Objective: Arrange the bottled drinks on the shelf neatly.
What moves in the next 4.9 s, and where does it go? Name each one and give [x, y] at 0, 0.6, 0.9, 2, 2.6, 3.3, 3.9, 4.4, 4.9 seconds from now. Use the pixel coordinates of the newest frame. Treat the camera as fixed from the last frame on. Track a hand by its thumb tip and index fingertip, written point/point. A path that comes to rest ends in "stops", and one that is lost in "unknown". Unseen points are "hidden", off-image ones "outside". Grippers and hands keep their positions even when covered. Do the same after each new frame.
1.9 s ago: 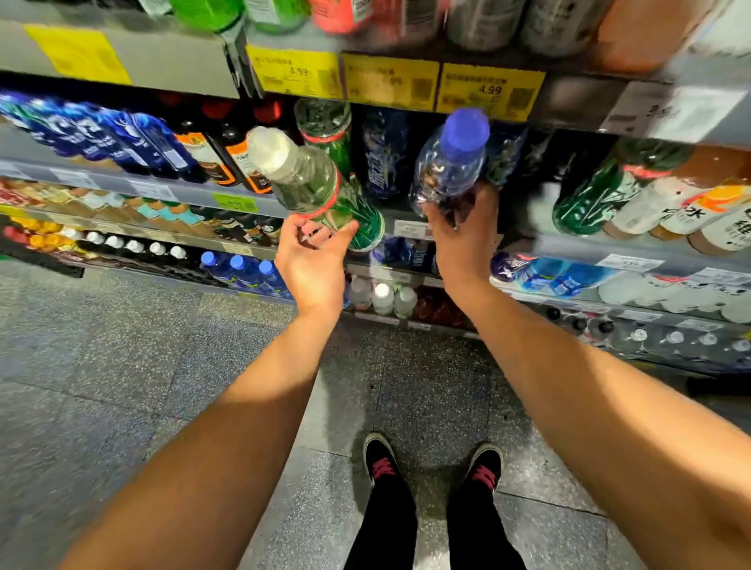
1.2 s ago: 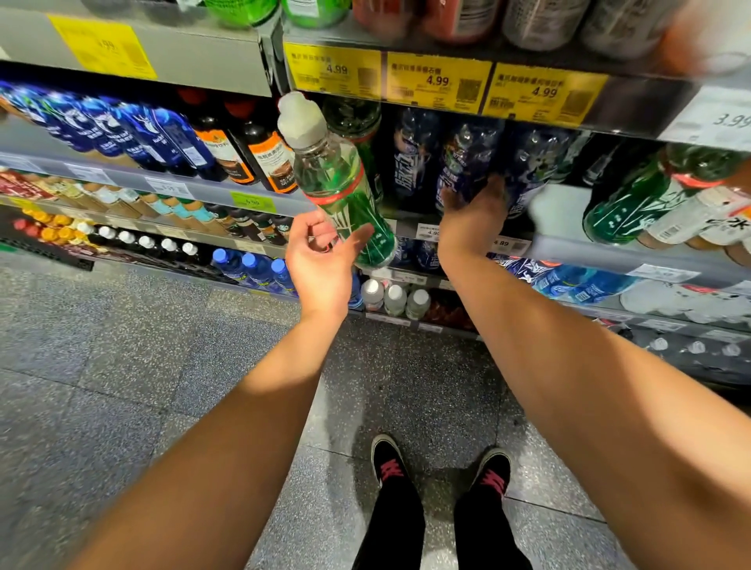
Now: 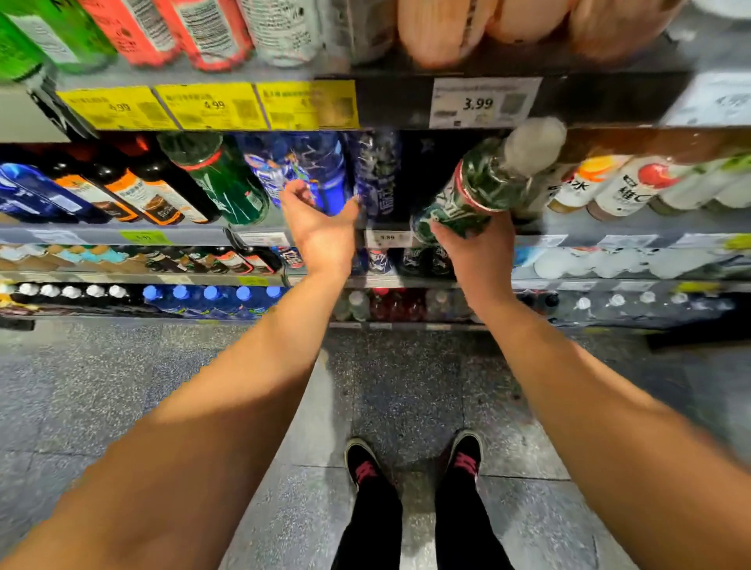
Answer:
green bottle with white cap: [479, 188] [445, 166] [431, 162] [436, 173] stops
green bottle with white cap: [217, 176] [217, 176] [217, 176] [208, 168] [199, 180] [182, 197] [129, 265] [97, 273] [115, 256]
blue bottle with blue cap: [377, 173] [377, 173] [377, 173] [369, 172] [371, 160] [395, 186] [233, 203] [199, 169] [193, 173]
left hand: [358, 201]/[311, 191] [343, 187]/[296, 176] [343, 189]/[302, 175] [238, 171]/[204, 183] [237, 194]/[192, 188] [228, 206]/[189, 200] [170, 271]/[149, 259] [132, 285]/[120, 267] [147, 268]/[141, 249]
right hand: [430, 220]/[463, 199] [415, 202]/[449, 168] [410, 194]/[442, 164] [361, 207]/[400, 180] [344, 176]/[409, 155] [358, 204]/[411, 180] [223, 228]/[252, 189] [190, 196]/[237, 164] [202, 203]/[239, 185]

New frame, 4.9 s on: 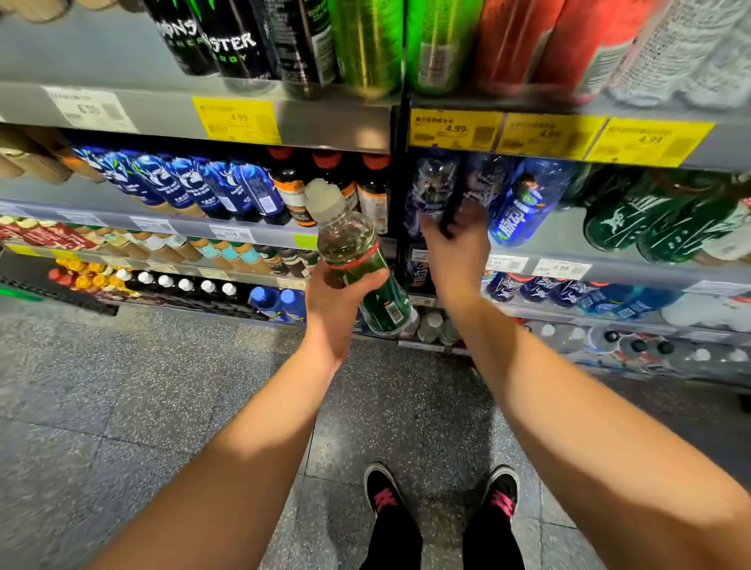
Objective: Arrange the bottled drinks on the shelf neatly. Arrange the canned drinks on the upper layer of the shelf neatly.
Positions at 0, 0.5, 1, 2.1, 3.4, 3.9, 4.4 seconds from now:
green bottle with white cap: [358, 261] [548, 257] [634, 226] [588, 207] hidden hidden hidden
blue bottle with blue cap: [483, 185] [483, 185] [488, 195] [480, 195] [537, 189] stops
left hand: [386, 275]/[361, 256] [544, 298]/[538, 256] [508, 231]/[478, 210] [488, 218]/[474, 207] unknown
right hand: [423, 219]/[452, 205] [516, 300]/[543, 262] [585, 248]/[629, 219] [572, 239]/[601, 214] unknown

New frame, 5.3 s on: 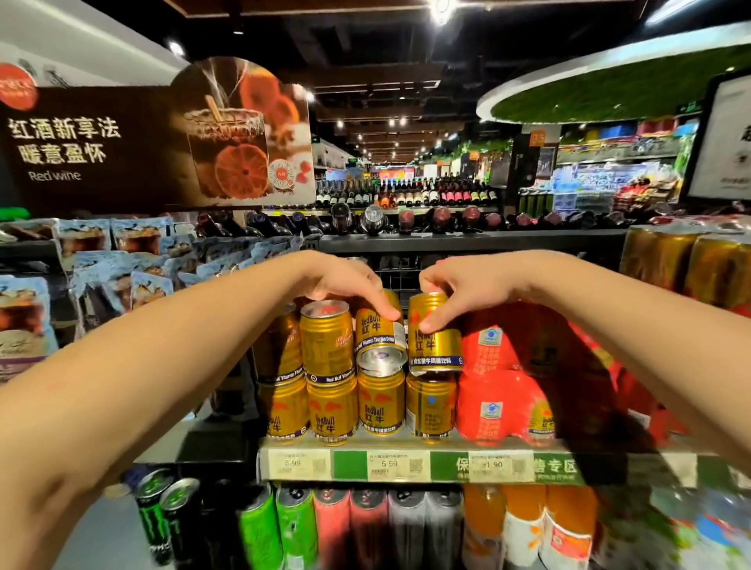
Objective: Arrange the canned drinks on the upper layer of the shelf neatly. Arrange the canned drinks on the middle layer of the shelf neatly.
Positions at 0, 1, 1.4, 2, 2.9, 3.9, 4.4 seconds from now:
green Monster can: [261, 529] [261, 529] [261, 529] [261, 529] [261, 529] [262, 521] [264, 509]
left hand: [394, 325]/[379, 316] [403, 346]/[396, 287] [400, 351]/[391, 294] [394, 344]/[387, 304] [434, 375]/[415, 323] [260, 563]/[232, 545] [252, 554]/[240, 542]
right hand: [420, 330]/[437, 300] [430, 346]/[412, 289] [430, 348]/[412, 292] [424, 345]/[407, 289] [426, 369]/[426, 328] [284, 565]/[294, 559] [279, 564]/[296, 529]

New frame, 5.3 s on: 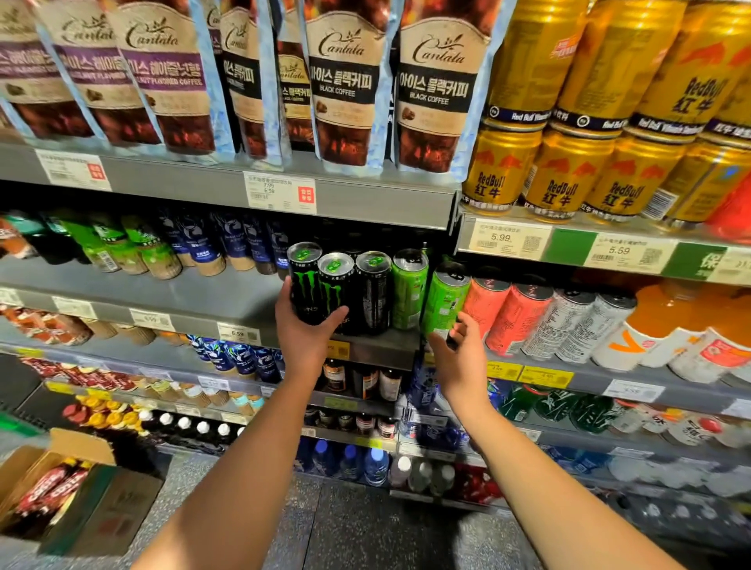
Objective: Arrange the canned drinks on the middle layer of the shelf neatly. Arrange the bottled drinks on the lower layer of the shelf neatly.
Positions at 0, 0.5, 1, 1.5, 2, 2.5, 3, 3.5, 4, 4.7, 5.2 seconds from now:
left hand: [345, 306]/[291, 281] [359, 310]/[308, 293] [485, 342]/[463, 327] [529, 338]/[509, 336] [568, 337]/[533, 342] [630, 359]/[628, 360] [633, 351]/[617, 342] [747, 370]/outside outside outside outside
right hand: [431, 333]/[455, 314] [436, 330]/[458, 313] [515, 343]/[539, 326] [567, 352]/[584, 338] [629, 359]/[658, 343] [639, 363]/[641, 342] [721, 365]/outside outside outside outside outside

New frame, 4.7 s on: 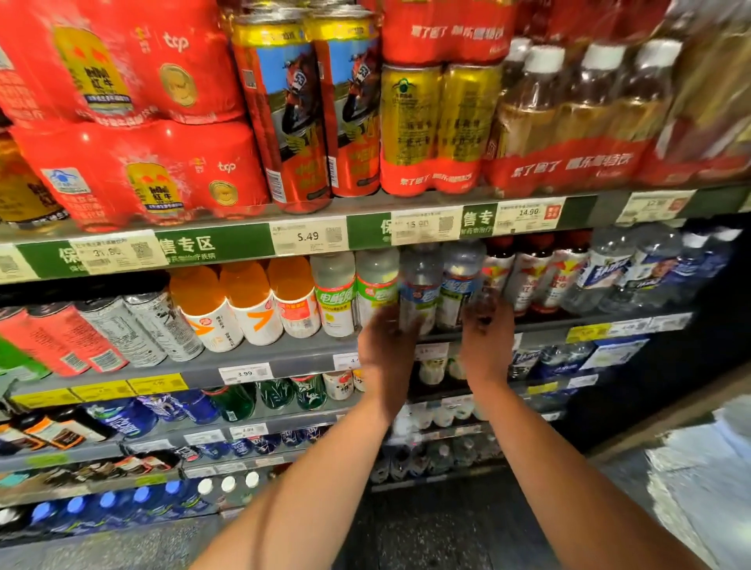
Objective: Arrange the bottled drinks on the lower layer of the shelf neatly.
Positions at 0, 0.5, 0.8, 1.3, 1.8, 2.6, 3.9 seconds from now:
clear bottle with grapefruit label: [642, 270] [642, 270] [642, 270] [642, 270] [642, 270] [632, 263] [629, 262]
left hand: [422, 318]/[409, 311] [428, 312]/[414, 309] [495, 312]/[479, 308] [521, 308]/[485, 288] [577, 313]/[563, 296] [618, 296]/[584, 280] [666, 304]/[653, 286]
right hand: [468, 303]/[483, 293] [459, 315]/[466, 291] [532, 314]/[542, 299] [549, 304]/[564, 281] [630, 305]/[650, 294] [648, 289]/[656, 274] [683, 292]/[707, 268]

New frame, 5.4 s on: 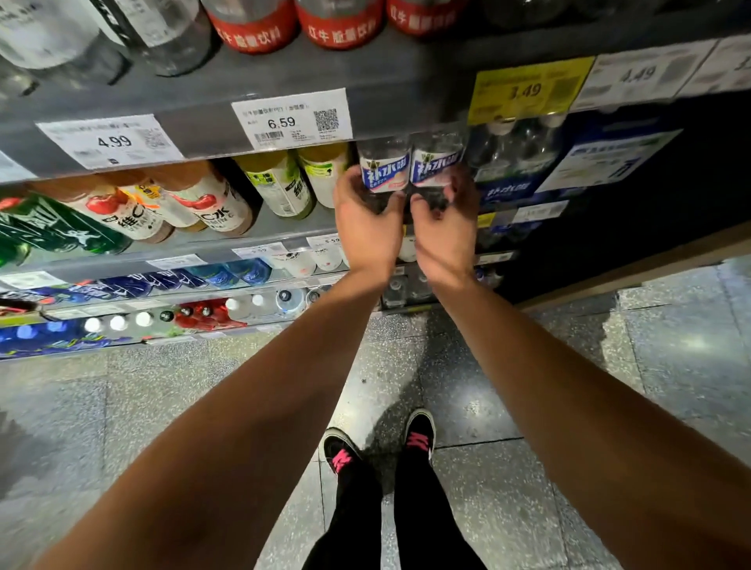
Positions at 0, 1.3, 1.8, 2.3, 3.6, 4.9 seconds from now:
yellow drink bottle with green-white label: [277, 182] [257, 174] [267, 174] [275, 174] [277, 180] [277, 180]
orange vitamin water bottle: [162, 200] [162, 200] [162, 200] [162, 200] [162, 182] [183, 192]
left hand: [400, 200]/[368, 178] [296, 189]/[264, 185] [303, 194]/[270, 187] [310, 199]/[276, 188] [196, 196]/[161, 193] [144, 224]/[98, 217]
right hand: [421, 203]/[446, 181] [317, 199]/[355, 174] unknown

